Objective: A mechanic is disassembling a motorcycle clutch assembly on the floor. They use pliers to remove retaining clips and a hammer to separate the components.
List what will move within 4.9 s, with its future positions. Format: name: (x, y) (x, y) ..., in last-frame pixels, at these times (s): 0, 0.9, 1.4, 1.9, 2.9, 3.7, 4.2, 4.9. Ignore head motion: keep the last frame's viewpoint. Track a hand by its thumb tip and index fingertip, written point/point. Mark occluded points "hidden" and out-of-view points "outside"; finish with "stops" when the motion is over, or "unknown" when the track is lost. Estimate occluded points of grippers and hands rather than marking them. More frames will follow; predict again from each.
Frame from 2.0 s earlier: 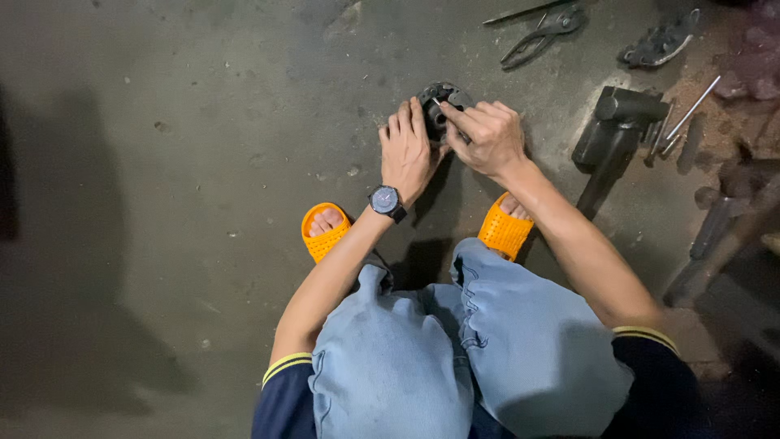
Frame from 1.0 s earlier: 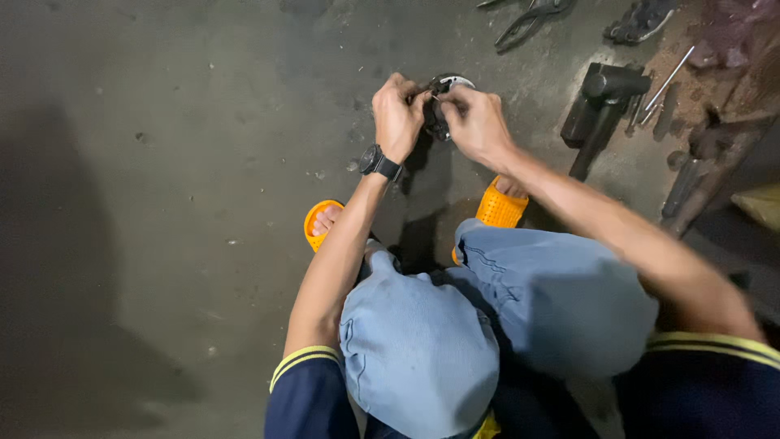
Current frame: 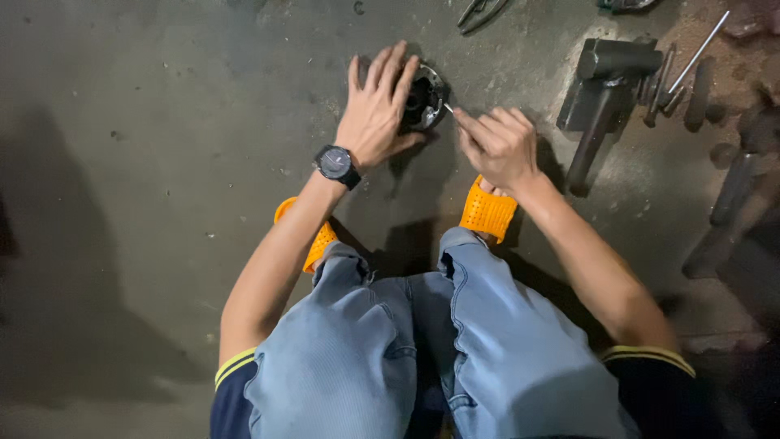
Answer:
dark round clutch base plate: (416, 98) (413, 94) (410, 103) (411, 112) (415, 99) (404, 67) (405, 60) (411, 66)
ring of spring-linked clutch shoes: (419, 96) (417, 96) (414, 105) (413, 115) (419, 99) (407, 64) stops
metal pick with black handle: (475, 130) (483, 93) (464, 118) (479, 164) (482, 149) (453, 124) (443, 110) (492, 97)
left hand: (425, 137)/(415, 55) (423, 71)/(417, 74) (410, 72)/(423, 67) (434, 96)/(422, 94) (407, 106)/(441, 65) (411, 104)/(394, 27) (409, 101)/(397, 24) (412, 124)/(410, 124)
right hand: (465, 123)/(456, 114) (471, 103)/(447, 87) (438, 97)/(439, 99) (471, 128)/(463, 128) (462, 145)/(463, 127) (425, 117)/(417, 104) (420, 105)/(415, 100) (472, 85)/(501, 55)

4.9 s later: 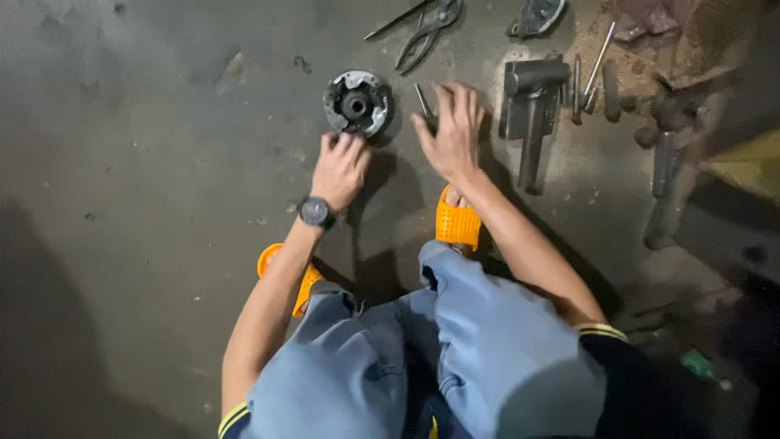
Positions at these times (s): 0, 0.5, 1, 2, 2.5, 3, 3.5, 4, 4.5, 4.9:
dark round clutch base plate: (356, 106) (356, 106) (354, 111) (353, 128) (359, 127) (355, 127) (366, 137) (374, 140) stops
ring of spring-linked clutch shoes: (356, 102) (356, 102) (355, 109) (353, 126) (360, 127) (355, 125) (366, 137) (374, 136) stops
metal pick with black handle: (434, 121) (450, 126) stops
hammer: (535, 110) (538, 110) (410, 139) (372, 154) (374, 158) (376, 164) (396, 161) (461, 154) (539, 152) (533, 155)
left hand: (367, 155)/(366, 156) (278, 66)/(284, 58) (383, 131)/(327, 83) (378, 154)/(323, 102) (371, 161)/(329, 101) (371, 160)/(325, 100) (384, 166)/(340, 113) (365, 164)/(320, 102) (354, 135)/(338, 136) (338, 136)/(332, 144)
right hand: (413, 113)/(433, 85) (526, 138)/(546, 123) (415, 174)/(421, 130) (377, 179)/(373, 140) (382, 179)/(376, 148) (382, 186)/(378, 150) (405, 190)/(400, 161) (454, 182)/(453, 187) (526, 172)/(548, 155) (358, 119)/(351, 101)

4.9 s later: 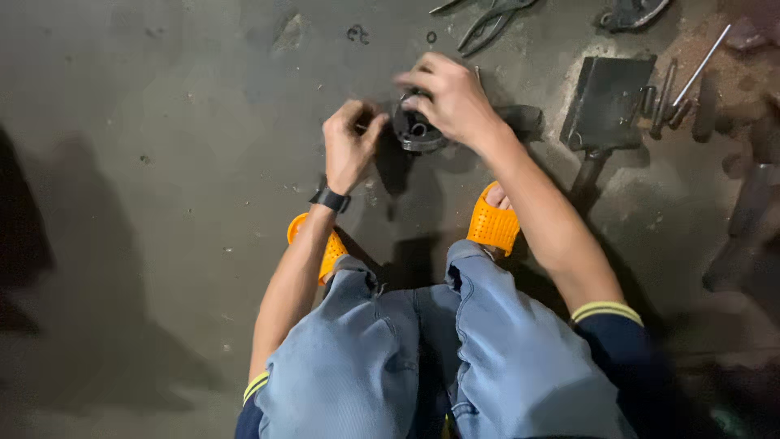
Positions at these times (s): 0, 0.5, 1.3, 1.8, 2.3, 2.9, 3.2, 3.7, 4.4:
dark round clutch base plate: (419, 124) (419, 124) (398, 121) (399, 141) (384, 178) (340, 129) stops
ring of spring-linked clutch shoes: (419, 121) (419, 121) (416, 96) (420, 103) (402, 105) (413, 100) (397, 98) (418, 104) (431, 148)
left hand: (382, 113)/(374, 121) (327, 46)/(327, 28) (362, 130)/(376, 121) (415, 162)/(380, 100) (407, 200)/(388, 147) (358, 133)/(355, 127) (396, 115)/(381, 124) (388, 123)/(389, 99) (415, 159)/(410, 153)

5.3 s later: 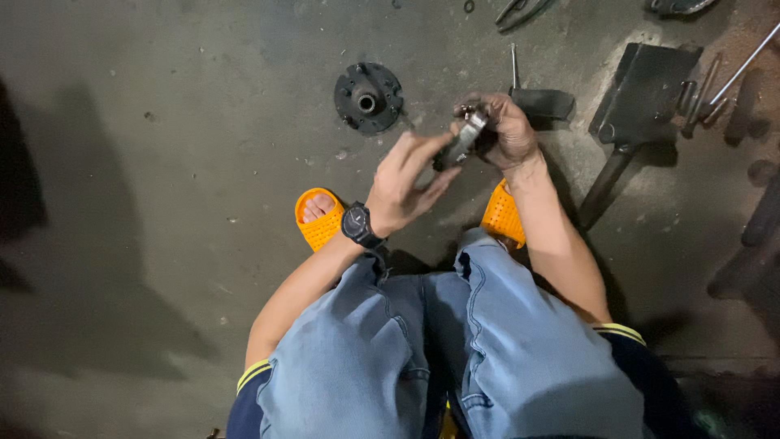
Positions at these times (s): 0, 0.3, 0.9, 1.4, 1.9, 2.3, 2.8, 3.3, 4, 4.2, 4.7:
ring of spring-linked clutch shoes: (464, 137) (472, 144) (465, 162) (462, 152) (475, 112) (456, 119) (445, 130) (456, 132) (480, 74) (472, 78) (478, 41)
left hand: (455, 168)/(448, 133) (458, 196)/(473, 167) (470, 211)/(452, 160) (465, 196)/(446, 144) (418, 147)/(419, 127) (423, 125)/(433, 145) (433, 149)/(434, 139) (433, 150)/(425, 149) (400, 120)/(399, 100) (374, 111)/(372, 96) (345, 123)/(344, 111)
right hand: (486, 111)/(465, 107) (483, 122)/(457, 122) (472, 132)/(440, 132) (458, 135)/(439, 128) (463, 124)/(477, 98) (456, 146)/(456, 139) (486, 117)/(474, 143) (468, 148)/(460, 132) (483, 101)/(515, 57) (450, 119)/(470, 42) (455, 69)/outside

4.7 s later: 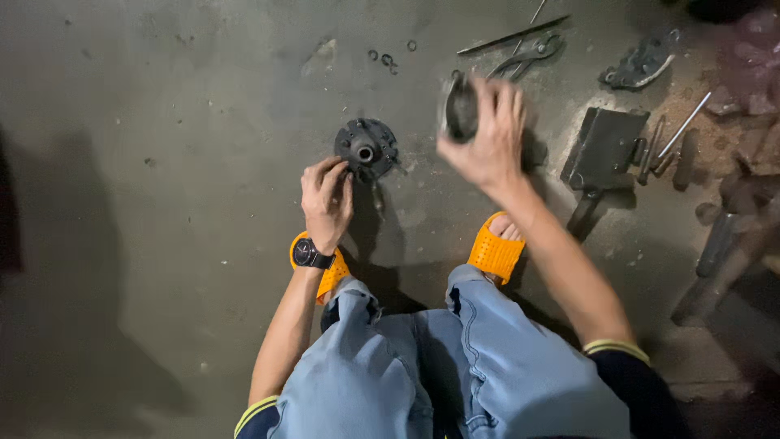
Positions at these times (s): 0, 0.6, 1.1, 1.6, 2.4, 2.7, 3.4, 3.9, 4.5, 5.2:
dark round clutch base plate: (366, 150) (370, 149) (407, 137) (401, 135) (394, 134) (396, 141) (388, 139) (386, 143) (379, 142) (379, 142)
ring of spring-linked clutch shoes: (466, 107) (461, 15) outside outside outside outside outside outside hidden hidden
curved clutch shoe: hidden hidden hidden hidden hidden hidden hidden hidden (453, 170) (423, 190)
left hand: (347, 175)/(348, 165) (382, 161)/(366, 148) (408, 154)/(406, 128) (396, 152)/(404, 131) (396, 151)/(397, 133) (395, 156)/(403, 142) (389, 148)/(388, 130) (387, 151)/(384, 135) (412, 169)/(420, 155) (413, 188)/(413, 185)
right hand: (446, 130)/(471, 72) (518, 82)/(520, 80) (456, 151)/(455, 143) (418, 162)/(412, 159) (414, 153)/(411, 149) (420, 159)/(422, 142) (656, 78)/(669, 87) (648, 64)/(669, 72) (467, 163)/(455, 175) (424, 203)/(428, 175)

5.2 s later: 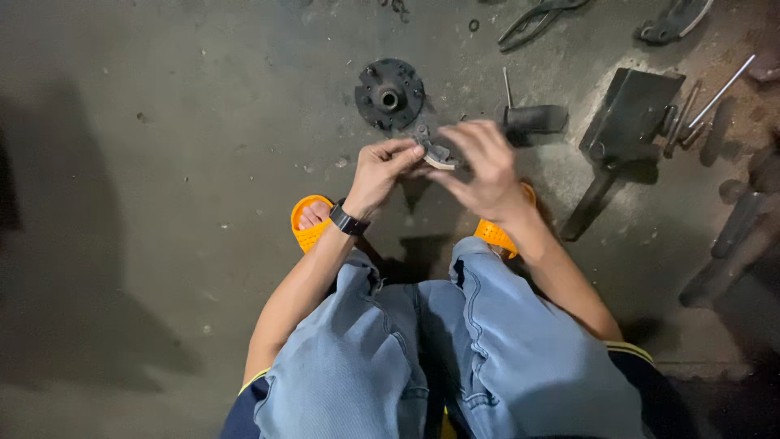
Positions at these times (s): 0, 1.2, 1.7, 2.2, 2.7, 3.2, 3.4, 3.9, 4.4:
dark round clutch base plate: (389, 94) (394, 89) (405, 89) (403, 87) (397, 87) (399, 82) (398, 83) (405, 88) (401, 101)
curved clutch shoe: (435, 151) (428, 112) (396, 152) (393, 141) stops
curved clutch shoe: hidden hidden (697, 7) (467, 172) (442, 106) (436, 103) (436, 103) (430, 139) (398, 144)
curved clutch shoe: (676, 21) (676, 21) (676, 21) (676, 21) (676, 21) (676, 21) (676, 21) (676, 21) (543, 103)
left hand: (425, 148)/(424, 145) (403, 103)/(395, 88) (402, 107)/(414, 88) (456, 187)/(449, 177) (408, 108)/(388, 77) (412, 96)/(399, 87) (411, 97)/(397, 87) (403, 111)/(412, 93) (440, 169)/(439, 160)
right hand: (437, 164)/(442, 132) (435, 129)/(441, 111) (662, 14)/(718, 14) (458, 185)/(468, 152) (435, 116)/(440, 82) (433, 120)/(436, 80) (441, 121)/(449, 100) (574, 79)/(587, 77) (547, 106)/(557, 91)

